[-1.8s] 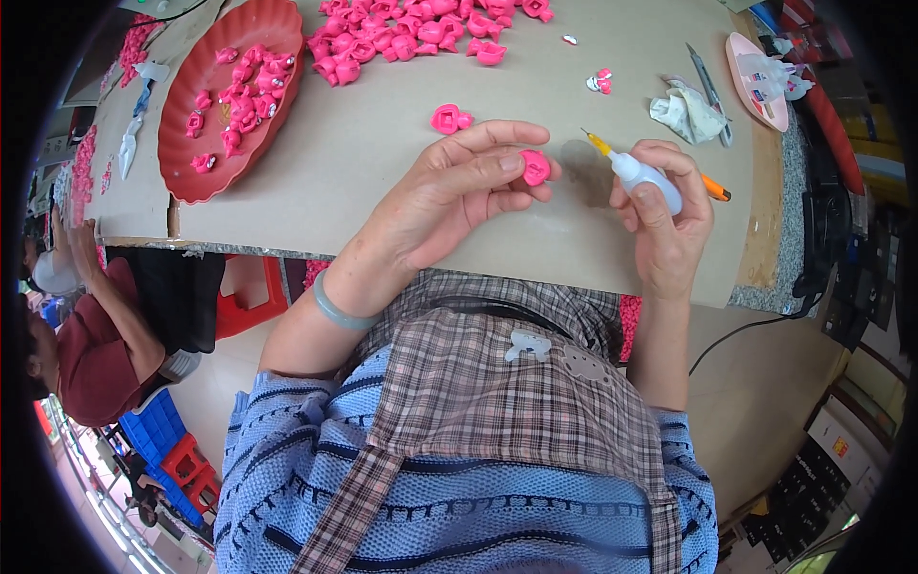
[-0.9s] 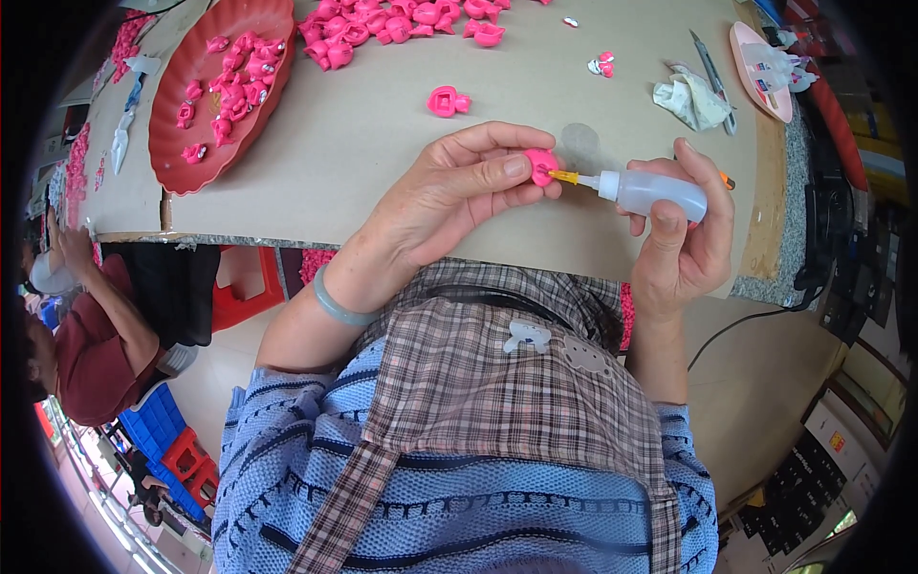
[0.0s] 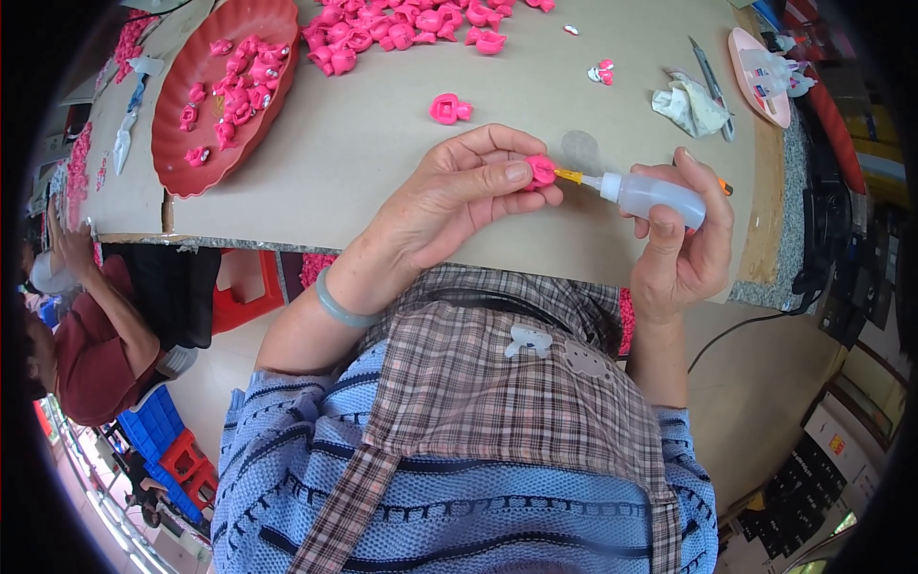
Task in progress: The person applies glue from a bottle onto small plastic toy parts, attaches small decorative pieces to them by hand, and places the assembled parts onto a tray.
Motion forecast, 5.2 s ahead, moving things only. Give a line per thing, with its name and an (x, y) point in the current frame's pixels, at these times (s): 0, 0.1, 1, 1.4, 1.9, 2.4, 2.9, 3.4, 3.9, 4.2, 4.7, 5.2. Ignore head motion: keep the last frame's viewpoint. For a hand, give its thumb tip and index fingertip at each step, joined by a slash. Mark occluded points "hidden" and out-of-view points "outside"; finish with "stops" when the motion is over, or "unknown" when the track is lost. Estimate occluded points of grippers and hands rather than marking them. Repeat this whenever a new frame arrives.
glue bottle with yellow nozzle: (648, 199) (649, 199) (641, 201) (639, 201) (645, 195) (667, 130) (616, 79) (631, 113) (616, 196) (604, 204) stops
pink plastic toy part: (539, 172) (539, 173) (538, 168) (539, 169) (540, 165) (496, 109) (501, 140) (512, 157) (536, 179) stops
small white decorative piece: (594, 75) (594, 75) (594, 75) (594, 75) (594, 75) (594, 75) (592, 72) (588, 106) (558, 178) (556, 185) stops
left hand: (517, 162)/(541, 148) (517, 162)/(541, 148) (528, 174)/(537, 144) (527, 178)/(538, 148) (528, 167)/(541, 145) (481, 107)/(491, 84) (475, 133)/(503, 113) (504, 153)/(525, 134) (534, 176)/(547, 161) (537, 179)/(549, 163) (541, 181)/(548, 170) (541, 183)/(548, 171)

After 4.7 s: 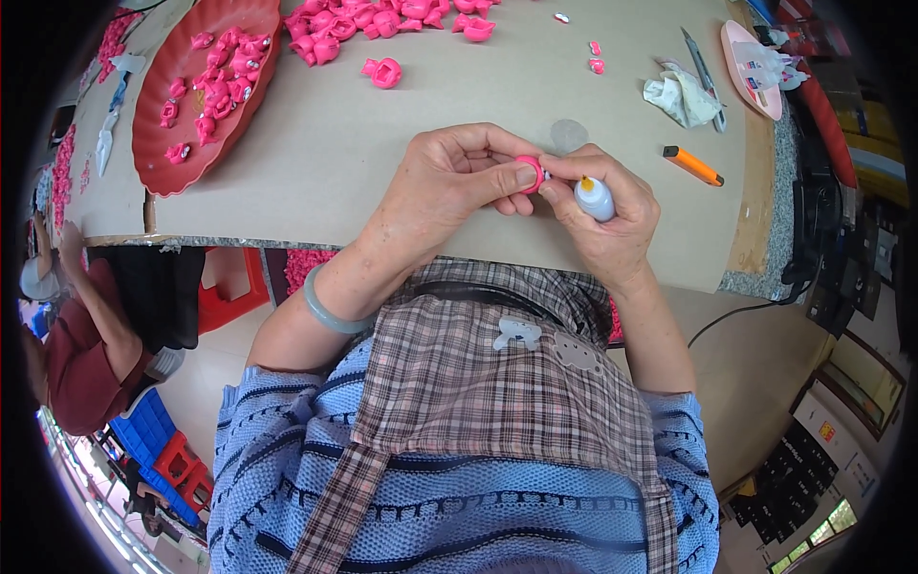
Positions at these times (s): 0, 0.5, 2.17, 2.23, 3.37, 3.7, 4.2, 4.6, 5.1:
glue bottle with yellow nozzle: (594, 198) (594, 197) (574, 214) (574, 214) (604, 178) (604, 181) (599, 178) (600, 182) (618, 171)
pink plastic toy part: (529, 174) (530, 175) (527, 178) (527, 178) (489, 154) (475, 147) hidden hidden hidden
pink plastic toy part: (383, 72) (383, 72) (383, 72) (383, 72) (383, 72) (383, 72) (383, 72) (403, 88) (433, 114)
left hand: (532, 171)/(539, 159) (532, 173)/(539, 161) (532, 177)/(538, 167) (532, 177)/(538, 167) (467, 125)/(512, 132) (458, 131)/(496, 126) (278, 62)/(269, 30) (387, 91)/(400, 62) (445, 111)/(468, 103)
right hand: (538, 185)/(546, 164) (552, 187)/(552, 165) (544, 191)/(553, 175) (545, 192)/(554, 175) (567, 166)/(567, 149) (564, 169)/(564, 153) (563, 167)/(563, 154) (563, 170)/(563, 155) (573, 166)/(577, 134)

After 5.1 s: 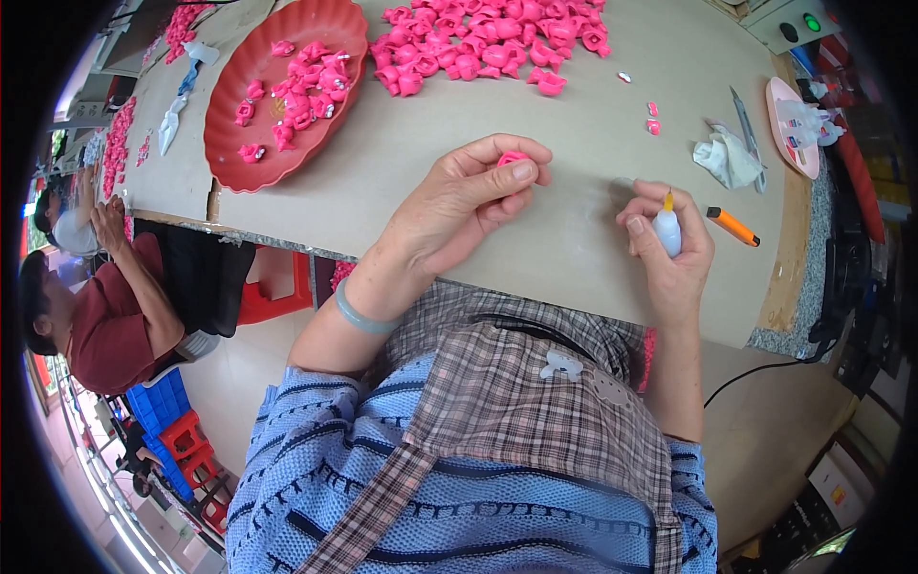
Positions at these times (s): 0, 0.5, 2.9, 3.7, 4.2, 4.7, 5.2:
pink plastic toy part: (512, 162) (557, 197) (573, 219) (571, 213) stops
left hand: (524, 162)/(543, 155) (541, 184)/(572, 164) (557, 213)/(574, 199) (562, 220)/(573, 192) unknown
right hand: (628, 222)/(634, 192) (660, 227)/(672, 196) unknown

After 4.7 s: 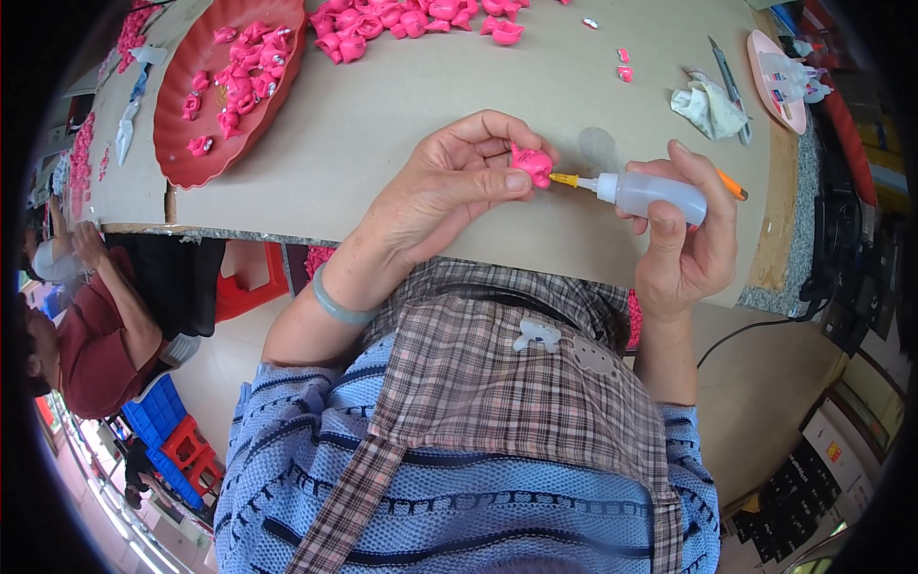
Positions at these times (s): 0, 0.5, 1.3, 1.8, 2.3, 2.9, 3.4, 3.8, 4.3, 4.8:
glue bottle with yellow nozzle: (650, 197) (643, 194) (696, 114) (653, 87) (664, 144) (636, 190) (604, 212) (612, 206) (616, 208) (595, 231)
pink plastic toy part: (532, 166) (529, 167) (529, 163) (529, 166) (533, 163) (540, 173) (545, 177) stops
small white decorative piece: (624, 75) (624, 75) (624, 75) (627, 74) (612, 125) (576, 172) (561, 184) stops
left hand: (522, 177)/(533, 144) (521, 176)/(533, 145) (507, 158)/(537, 141) (516, 173)/(543, 144) (521, 166)/(550, 144) (532, 168)/(552, 158) (544, 176)/(557, 163) (547, 175)/(557, 165) (548, 177)/(556, 168) (554, 185)/(560, 175)
right hand: (661, 202)/(678, 143) (648, 198)/(669, 140) (667, 110)/(683, 89) (636, 84)/(643, 73) (617, 136)/(619, 121) (580, 184)/(580, 157) (570, 197)/(564, 167) (563, 193)/(561, 166) (578, 196)/(567, 168) (571, 199)/(576, 176)

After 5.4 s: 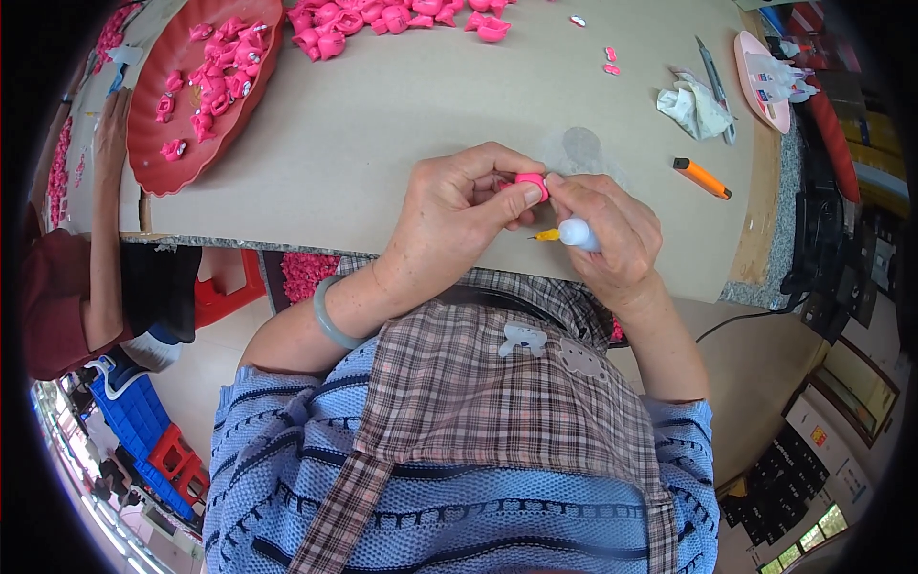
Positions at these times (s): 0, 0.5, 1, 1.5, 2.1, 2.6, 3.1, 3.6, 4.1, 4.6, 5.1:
glue bottle with yellow nozzle: (577, 234) (578, 232) (577, 228) (607, 211) (603, 191) (599, 190) (598, 191) (589, 195) (592, 195) (615, 188) (634, 172)
pink plastic toy part: (531, 187) (531, 185) (531, 183) (527, 173) (471, 137) (470, 140) (468, 141) (311, 114) (171, 119) stops
pink plastic toy part: (489, 27) (489, 27) (489, 27) (489, 27) (489, 27) (489, 27) (489, 27) (489, 27) (495, 28) (496, 92) (511, 115)
small white decorative piece: (546, 184) (547, 182) (546, 180) (543, 175) hidden hidden (472, 133) (317, 106) (177, 112) stops
left hand: (538, 189)/(543, 170) (537, 188)/(541, 169) (534, 186)/(538, 176) (524, 172)/(535, 156) (446, 115)/(488, 104) (455, 124)/(488, 121) (475, 140)/(493, 131) (176, 63)/(173, 61) (486, 44)/(486, 21) (508, 102)/(509, 81) (498, 95)/(524, 90)
right hand: (552, 201)/(560, 182) (553, 198)/(560, 181) (551, 196)/(558, 177) (568, 188)/(572, 147) (564, 178)/(567, 153) (564, 178)/(569, 153) (564, 184)/(567, 155) (565, 187)/(562, 159) (567, 188)/(565, 158) (569, 178)/(575, 151) (602, 163)/(616, 117)

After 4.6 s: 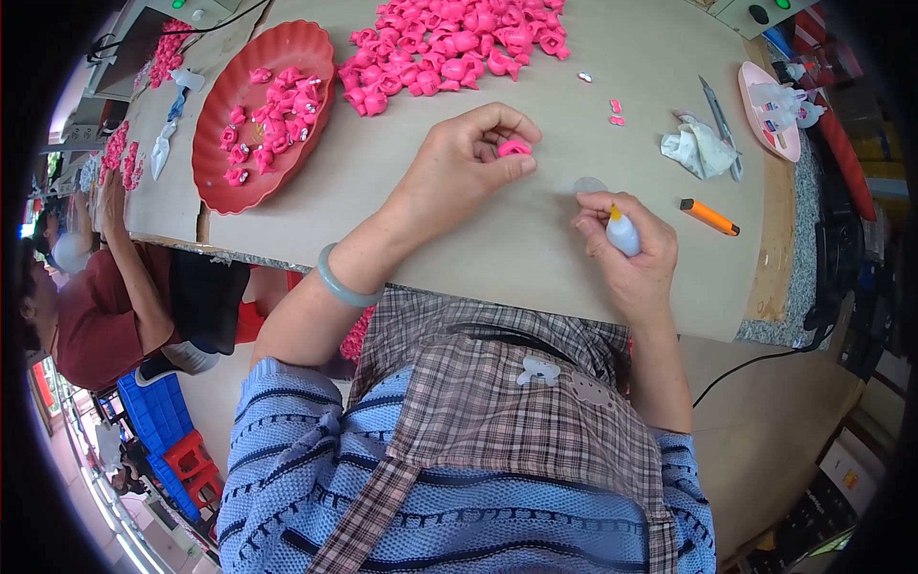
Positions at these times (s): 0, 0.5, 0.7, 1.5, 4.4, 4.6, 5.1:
glue bottle with yellow nozzle: (621, 232) (636, 216) (632, 215) (643, 226) (632, 224) (632, 222) (640, 219)
pink plastic toy part: (515, 149) (524, 170) (529, 185) (539, 206) (538, 203) stops
left hand: (525, 158)/(525, 140) (511, 154)/(534, 148) (507, 165)/(536, 157) (525, 202)/(547, 185) (531, 212)/(537, 182) (530, 211)/(538, 185) (528, 199)/(543, 184)
right hand: (580, 225)/(583, 200) (606, 210)/(619, 166) (622, 213)/(632, 174) (656, 229)/(668, 177) (644, 228)/(658, 178) (642, 226)/(659, 178) (652, 222)/(665, 176)

